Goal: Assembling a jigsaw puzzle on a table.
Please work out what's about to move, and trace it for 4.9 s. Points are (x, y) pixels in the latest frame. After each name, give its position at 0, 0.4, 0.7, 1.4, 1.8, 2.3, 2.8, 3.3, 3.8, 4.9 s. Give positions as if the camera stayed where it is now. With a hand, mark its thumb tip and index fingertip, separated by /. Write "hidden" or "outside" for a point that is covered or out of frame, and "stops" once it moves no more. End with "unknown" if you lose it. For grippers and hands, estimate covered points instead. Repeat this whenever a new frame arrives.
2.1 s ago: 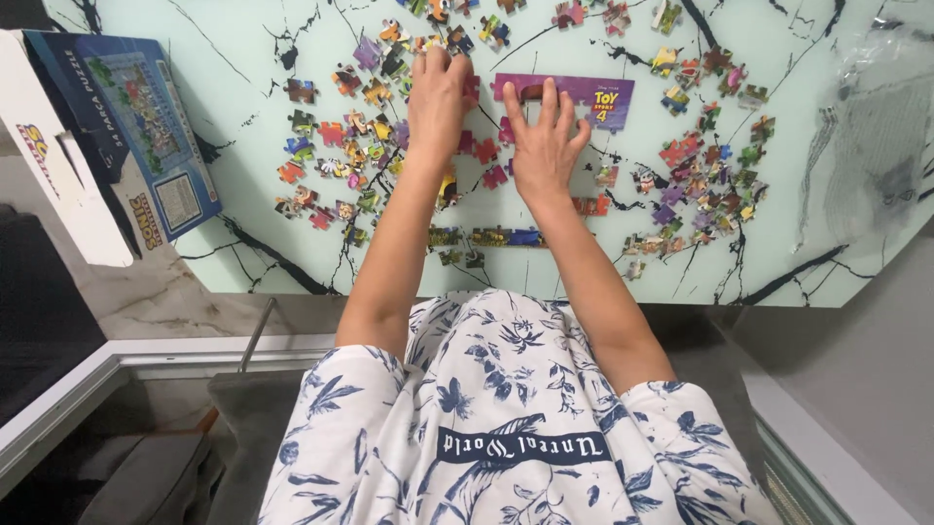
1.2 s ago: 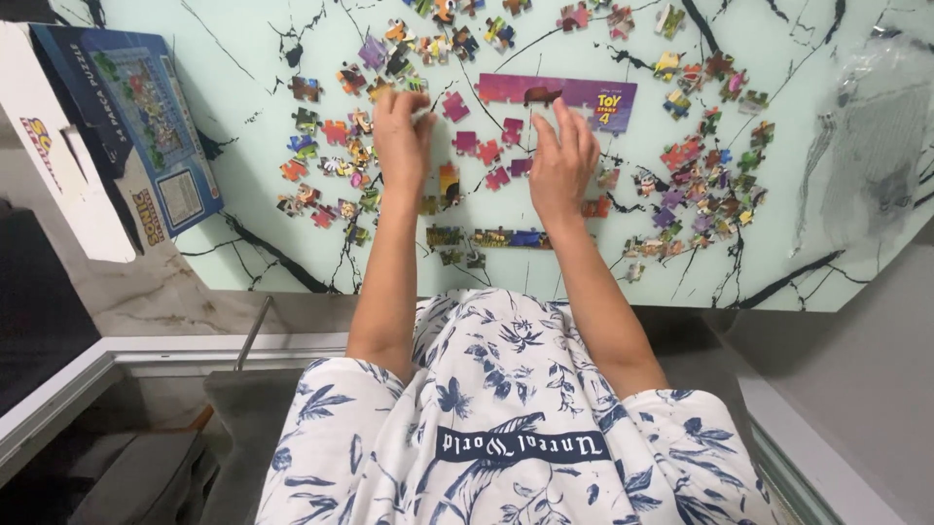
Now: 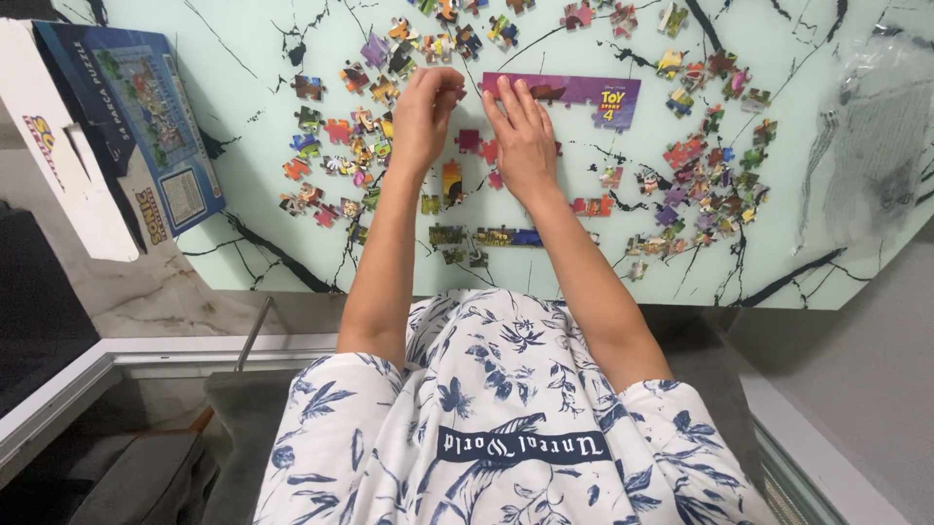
magenta puzzle piece: (455, 96) (467, 116) (472, 112) (450, 101) (449, 102) (450, 111) stops
pink-red edge puzzle piece: (496, 179) (496, 179) (496, 179) (496, 179) (496, 179) (496, 179) (496, 179) (496, 179) (504, 171) (484, 95)
left hand: (451, 94)/(457, 80) (464, 122)/(458, 77) (458, 119)/(456, 87) (437, 109)/(434, 102) (433, 106)/(434, 84) (458, 130)/(462, 102) (474, 134)/(472, 118) (470, 135)/(469, 127) (502, 189)/(499, 162) (475, 96)/(468, 83)
right hand: (504, 129)/(486, 92) (477, 121)/(478, 109) (482, 120)/(481, 118) (459, 99)/(463, 102) (472, 106)/(479, 106) (494, 159)/(503, 146) (520, 145)/(523, 137) (548, 155)/(553, 150) (539, 171)/(549, 161) (516, 125)/(510, 95)

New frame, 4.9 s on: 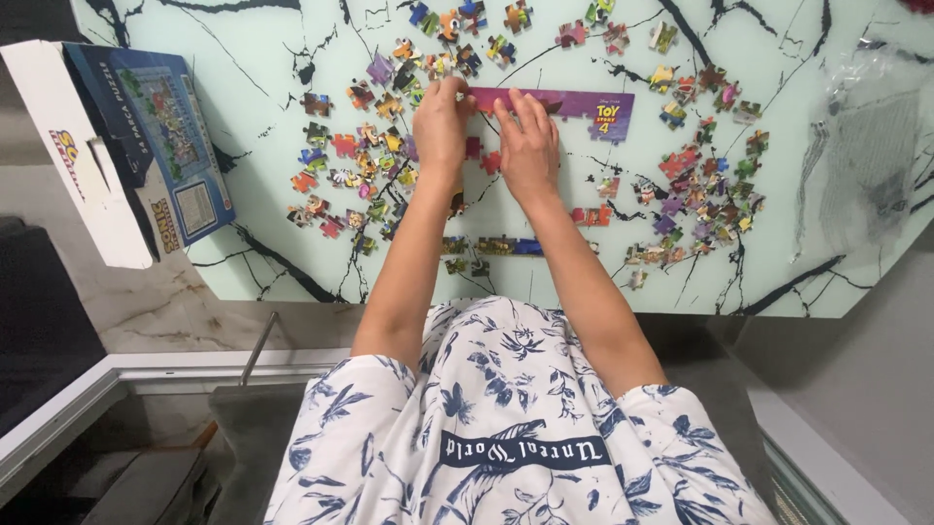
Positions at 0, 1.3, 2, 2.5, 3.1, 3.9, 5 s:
coral red puzzle piece: (492, 162) (448, 104) (454, 95) (455, 92) (446, 113) (538, 184) (696, 156)
pink-red edge puzzle piece: (476, 99) (503, 94) stops
left hand: (466, 101)/(460, 88) (438, 99)/(439, 88) (447, 86)/(442, 82) (429, 97)/(436, 67) (436, 101)/(439, 94) (460, 173)/(465, 159) (565, 204)/(570, 198)
right hand: (508, 127)/(500, 98) (511, 139)/(499, 111) (496, 135)/(485, 101) (500, 130)/(472, 96) (490, 130)/(473, 96) (546, 186)/(546, 178) (697, 178)/(705, 153)

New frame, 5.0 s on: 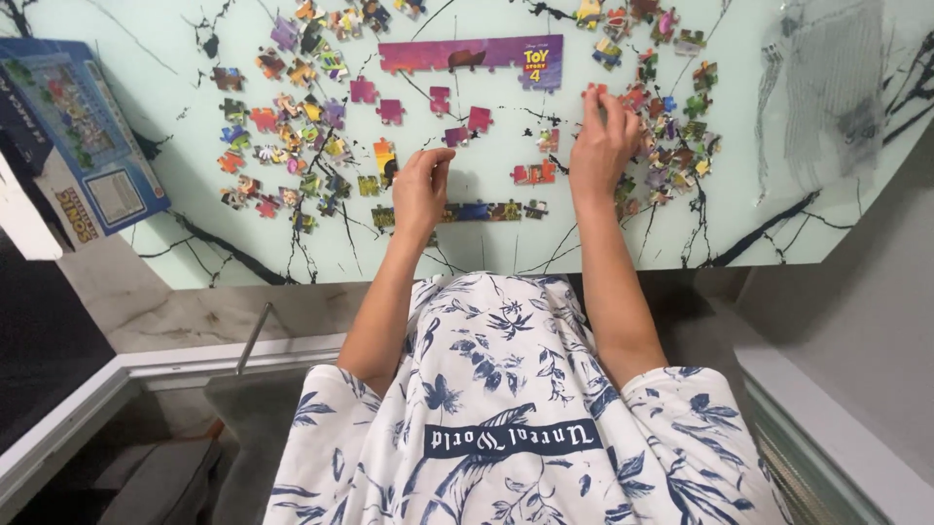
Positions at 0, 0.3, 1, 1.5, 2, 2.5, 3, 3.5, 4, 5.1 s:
magenta puzzle piece: (363, 90) (363, 90) (363, 90) (363, 90) (363, 90) (363, 90) (363, 90) (378, 91) (384, 80) (372, 66)
crimson-pink puzzle piece: (479, 120) (492, 115) (401, 80) (389, 57) (370, 50) (374, 60) (417, 132) (417, 142) stops
left hand: (445, 162)/(449, 155) (444, 163)/(446, 154) (386, 78)/(382, 65) (371, 46)/(355, 38) (353, 79)/(341, 62) (377, 64)/(358, 46) (415, 134)/(406, 124) (356, 103)/(331, 87) (365, 88)/(349, 73) (345, 45)/(343, 37)
right hand: (588, 117)/(588, 88) (498, 132)/(503, 102) (435, 84)/(427, 59) (436, 89)/(395, 55) (438, 87)/(394, 53) (438, 88)/(397, 58) (478, 135)/(478, 116) (466, 135)/(469, 123) (416, 103)/(399, 65) (416, 105)/(398, 62)

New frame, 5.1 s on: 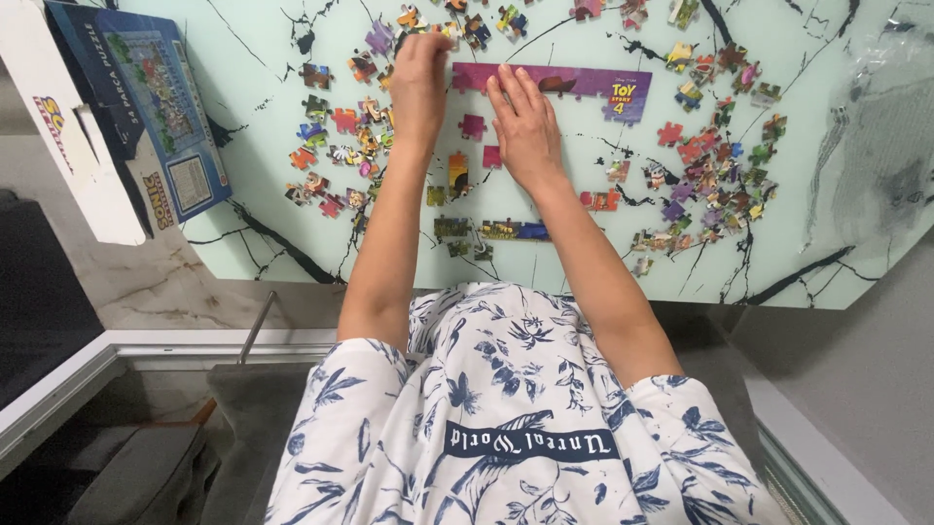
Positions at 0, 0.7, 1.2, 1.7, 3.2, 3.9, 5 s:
pink-orange edge puzzle piece: (507, 69) (507, 69) (516, 79) (516, 89) stops
magenta puzzle piece: (466, 76) (466, 76) (477, 76) (478, 92) stops
pink-red edge puzzle piece: (485, 73) (485, 73) (497, 79) (497, 88) stops
crimson-pink puzzle piece: (492, 156) (492, 156) (492, 156) (494, 156) (456, 82) (445, 109) (445, 110)
left hand: (446, 52)/(447, 44) (432, 91)/(440, 70) (464, 123)/(485, 84) (491, 165)/(489, 137) (446, 90)/(445, 62) (437, 108)/(433, 104) (446, 120)/(430, 106)
right hand: (497, 119)/(492, 76) (513, 116)/(503, 83) (606, 125)/(617, 93) (545, 126)/(533, 90) (506, 125)/(473, 87) (504, 128)/(481, 93) (499, 151)/(497, 136)

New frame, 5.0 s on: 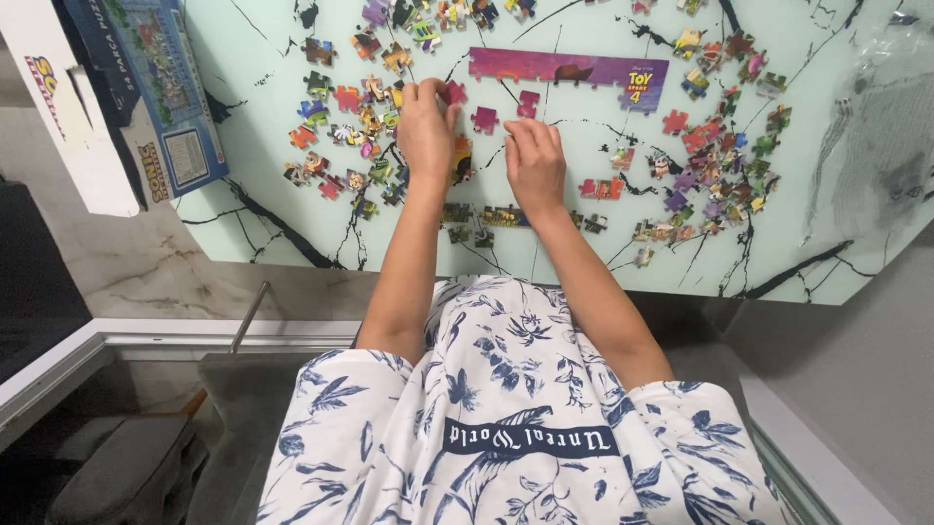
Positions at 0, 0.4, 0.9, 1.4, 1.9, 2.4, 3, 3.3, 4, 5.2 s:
dark magenta puzzle piece: (485, 120) (485, 120) (495, 123) (479, 75) stops
magenta-pink puzzle piece: (528, 104) (528, 104) (528, 104) (528, 104) (528, 104) (528, 104) (512, 118) (476, 100) (462, 84) hidden
crimson-pink puzzle piece: (455, 93) (460, 102) (464, 110) (468, 117) (468, 117) (468, 117) (468, 117) (468, 117) (468, 117) (436, 80)
left hand: (455, 105)/(440, 91) (452, 118)/(459, 92) (492, 130)/(489, 111) (468, 70)/(463, 62) (452, 109)/(449, 86) (460, 126)/(456, 101) (467, 113)/(460, 97) (472, 97)/(469, 88) (443, 80)/(436, 73) (445, 77)/(443, 66)
right hand: (509, 138)/(507, 123) (504, 147)/(508, 137) (523, 130)/(528, 117) (506, 118)/(489, 79) (505, 116)/(494, 76) (532, 141)/(539, 121) (503, 131)/(518, 110) (486, 95)/(494, 87) (489, 109)/(478, 79) (514, 118)/(519, 81)

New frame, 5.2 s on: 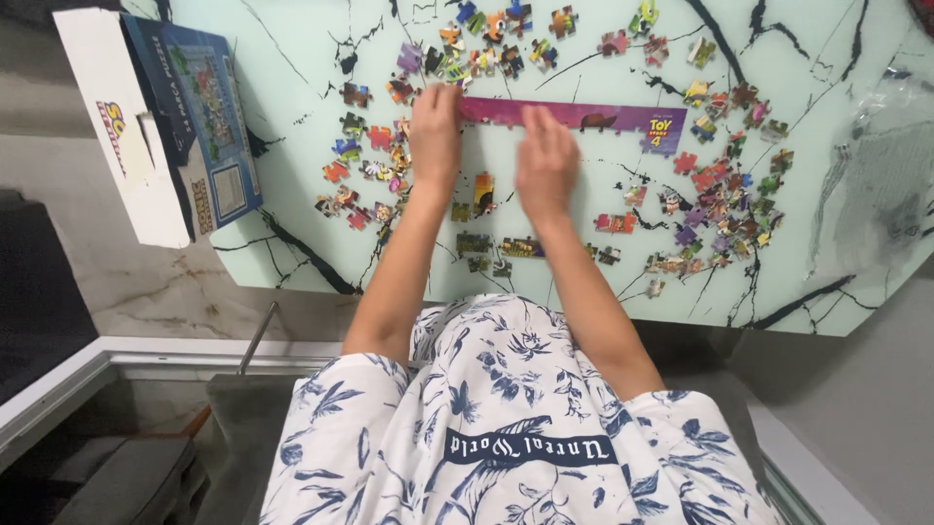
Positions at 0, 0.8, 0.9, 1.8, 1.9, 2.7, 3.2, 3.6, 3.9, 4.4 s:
purple Toy Story 4 puzzle strip: (616, 118) (625, 106) (626, 107) (609, 162) stops
pink-orange edge puzzle piece: hidden (555, 97) (557, 99) (546, 156) stops
magenta puzzle piece: (492, 111) (520, 91) (523, 93) (511, 153) stops
dark magenta puzzle piece: (473, 109) (501, 88) (503, 88) (493, 150) stops
pink-red edge puzzle piece: (511, 112) (539, 94) (541, 96) (529, 155) stops
magenta-pink puzzle piece: hidden (477, 86) (480, 86) (476, 148) stops
crimson-pink puzzle piece: (452, 105) (462, 87) (464, 86) (459, 148) stops
purple puzzle piece: hidden (542, 181) (542, 181) (542, 181) (542, 181) (542, 181) (541, 187) (487, 170) (470, 173) (458, 165)
left hand: (458, 102)/(457, 92) (514, 148)/(497, 101) (514, 149)/(497, 100) (458, 196)/(443, 183) (448, 189)/(439, 167) (413, 195)/(406, 158) (447, 215)/(447, 189) (445, 191)/(446, 175) (461, 183)/(453, 170) (459, 171)/(448, 169)
right hand: (522, 141)/(528, 107) (597, 145)/(635, 112) (597, 147)/(634, 114) (545, 217)/(551, 209) (543, 214)/(550, 203) (570, 223)/(577, 206) (527, 193)/(553, 182) (496, 160)/(501, 147) (497, 176)/(503, 172) (468, 177)/(472, 163)

